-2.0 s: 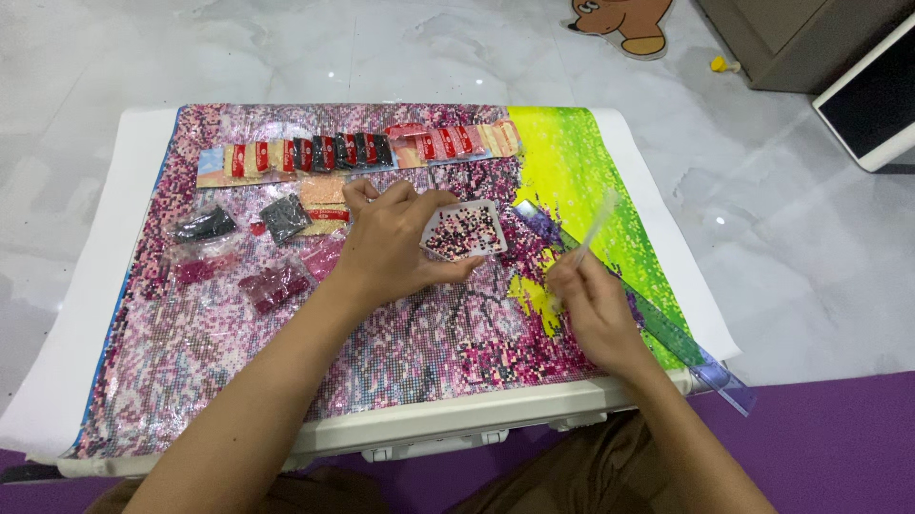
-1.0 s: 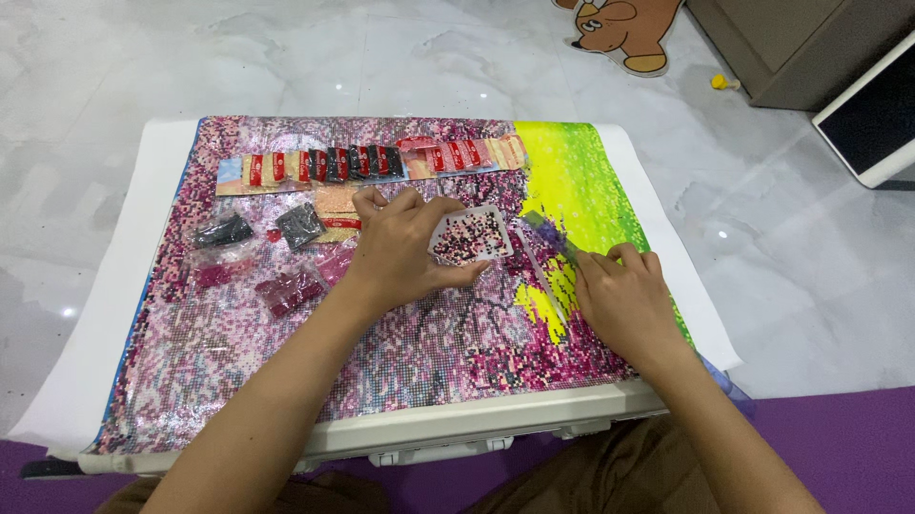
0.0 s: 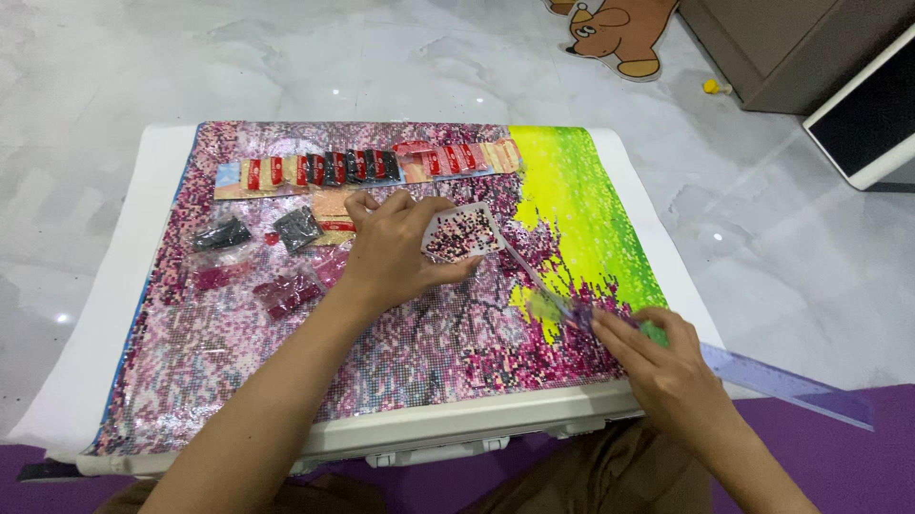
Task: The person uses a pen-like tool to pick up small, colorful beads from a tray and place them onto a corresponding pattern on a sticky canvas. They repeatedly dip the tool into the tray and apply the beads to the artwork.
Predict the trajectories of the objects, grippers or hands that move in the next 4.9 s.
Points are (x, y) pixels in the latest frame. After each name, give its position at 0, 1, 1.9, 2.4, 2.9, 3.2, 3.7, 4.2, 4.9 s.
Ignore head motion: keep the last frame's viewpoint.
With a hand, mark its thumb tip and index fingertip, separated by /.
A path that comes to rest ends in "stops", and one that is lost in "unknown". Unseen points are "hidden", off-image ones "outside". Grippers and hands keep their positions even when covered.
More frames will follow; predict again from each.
small white bead tray: (462, 233) (475, 253) (475, 262) (476, 263) (472, 268) (467, 270) (468, 270) (474, 260) (472, 256)
translucent applicator pen: (528, 270) (528, 270) (528, 270) (579, 203) (527, 202) (507, 214) (510, 214) (575, 255) (550, 274)
transparent blue ruler: (698, 357) (623, 321) stops
left hand: (477, 266)/(451, 204) (493, 287)/(471, 228) (490, 294)/(473, 236) (490, 295)/(473, 237) (490, 304)/(471, 240) (487, 300)/(469, 243) (488, 298)/(468, 242) (492, 294)/(476, 233) (483, 287)/(465, 232)
right hand: (634, 355)/(595, 324) (576, 241)/(555, 218) (528, 278)/(553, 290) (571, 215)/(560, 223) (505, 211)/(479, 230) (483, 228)/(467, 246) (484, 227)/(468, 244) (552, 271)/(535, 291) (538, 286)/(521, 304)

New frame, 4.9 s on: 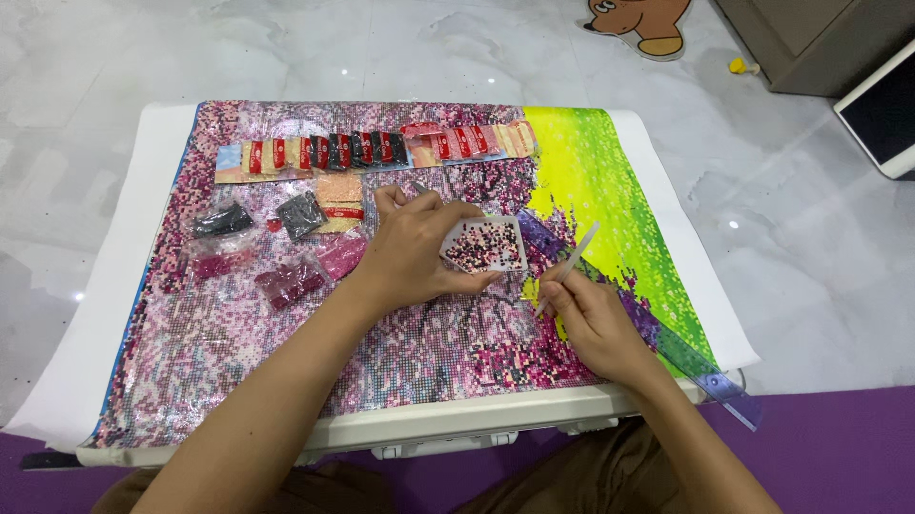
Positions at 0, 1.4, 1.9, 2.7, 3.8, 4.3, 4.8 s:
small white bead tray: (483, 246) (479, 243) (476, 240) (474, 232) (469, 221) (478, 230) (486, 255)
translucent applicator pen: (568, 267) (549, 280) (549, 280) (549, 280) (549, 280) (599, 184) (573, 208)
transparent blue ruler: (642, 317) (641, 317) (663, 301) (716, 374) (648, 309) stops
left hand: (495, 278)/(476, 220) (493, 274)/(474, 214) (493, 269)/(472, 210) (490, 271)/(471, 207) (483, 256)/(457, 191) (497, 267)/(474, 202) (502, 291)/(483, 225)
right hand: (553, 279)/(534, 296) (568, 269)/(578, 263) (616, 257)/(609, 229) (648, 356)/(616, 321) (559, 282)/(569, 289) (572, 189)/(561, 195) (525, 212)/(515, 222)

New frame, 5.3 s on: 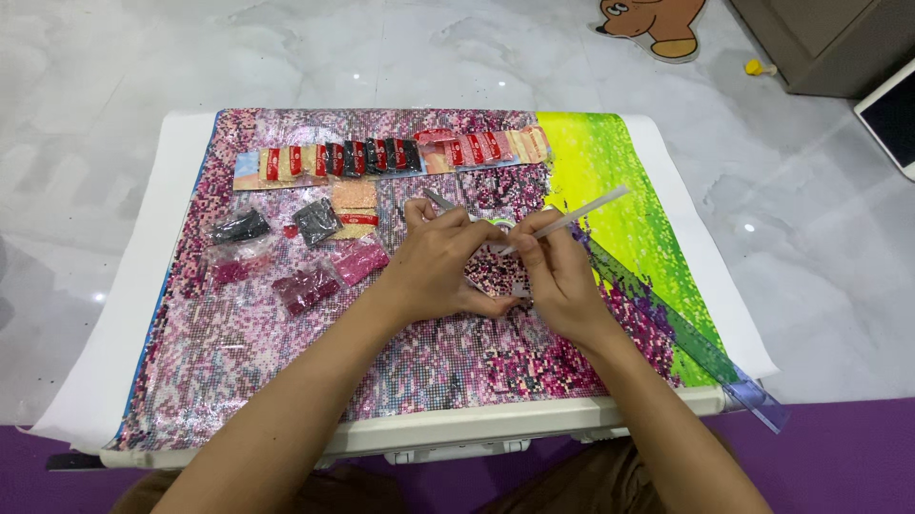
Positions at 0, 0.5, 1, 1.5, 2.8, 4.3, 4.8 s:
small white bead tray: (497, 270) (497, 270) (499, 257) (497, 250) (496, 248) (486, 233) (490, 239)
translucent applicator pen: (565, 221) (560, 220) (634, 252) (595, 282) (584, 301) stops
transparent blue ruler: (668, 317) (668, 317) (668, 317) (668, 317) (668, 317) (771, 411) (707, 328)
left hand: (516, 303)/(500, 242) (515, 303)/(497, 244) (517, 295)/(496, 228) (510, 282)/(489, 224) (510, 281)/(489, 221) (504, 267)/(479, 205) (509, 272)/(481, 212)
right hand: (526, 233)/(514, 245) (526, 233)/(512, 245) (594, 270)/(571, 281) (565, 301)/(547, 307) (576, 300)/(611, 321) (654, 388)/(623, 354) (641, 284)/(621, 255)

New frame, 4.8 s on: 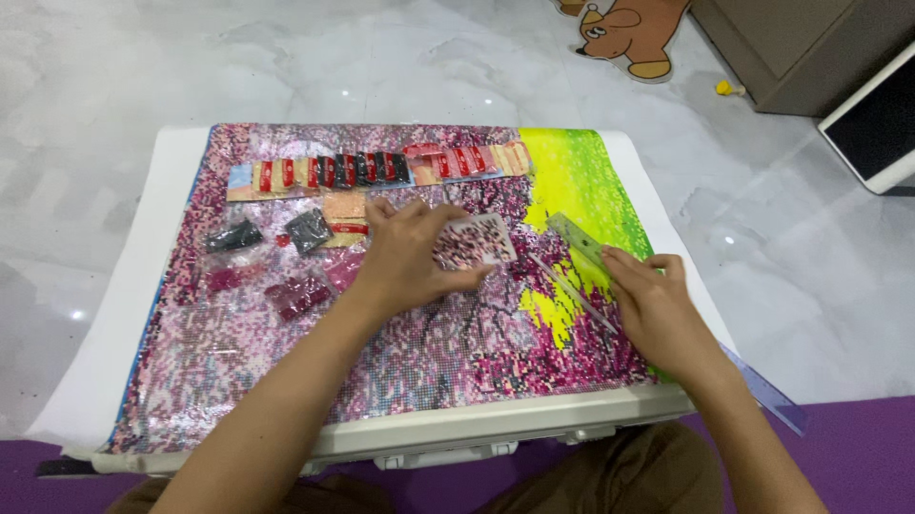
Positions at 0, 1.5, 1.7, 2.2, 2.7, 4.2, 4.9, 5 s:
translucent applicator pen: (575, 294) (587, 185) (569, 192) (559, 211) (557, 213) (554, 213) (544, 224) (540, 227)
transparent blue ruler: (675, 323) (643, 319) stops
right hand: (616, 285)/(597, 258) (563, 204)/(552, 217) (529, 218)/(518, 229) (523, 233)/(511, 242) (521, 234)/(509, 241) (521, 236)/(507, 244) (515, 243)/(502, 248) (512, 247)/(503, 253)

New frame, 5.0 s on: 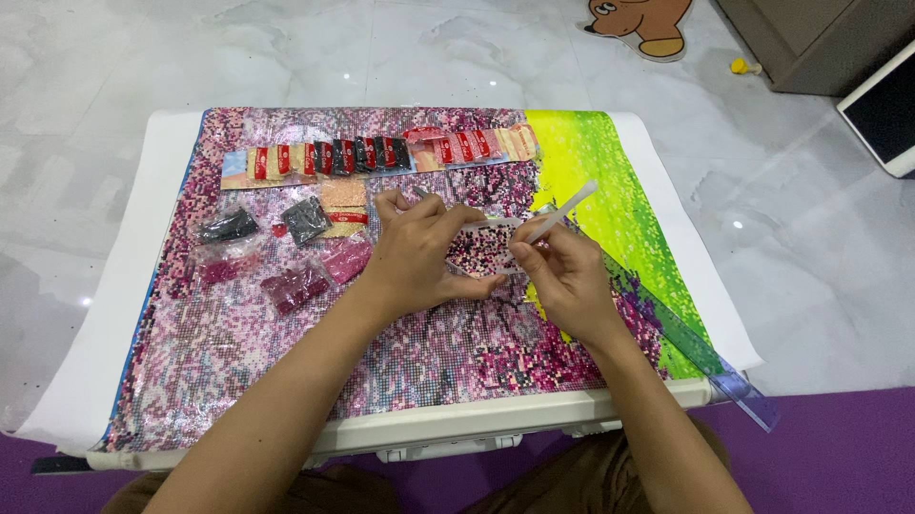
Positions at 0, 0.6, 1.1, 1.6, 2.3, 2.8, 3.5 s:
translucent applicator pen: (550, 221) (546, 228) (547, 224) (552, 213) (544, 214) (554, 208) (637, 239)
left hand: (501, 279)/(479, 224) (501, 281)/(479, 226) (503, 281)/(478, 226) (500, 281)/(480, 227) (504, 287)/(480, 231) (502, 283)/(480, 228) (498, 267)/(472, 207)
right hand: (520, 241)/(511, 247) (515, 243)/(506, 250) (518, 243)/(506, 254) (521, 236)/(507, 249) (517, 237)/(503, 252) (523, 231)/(511, 246) (589, 276)/(578, 280)

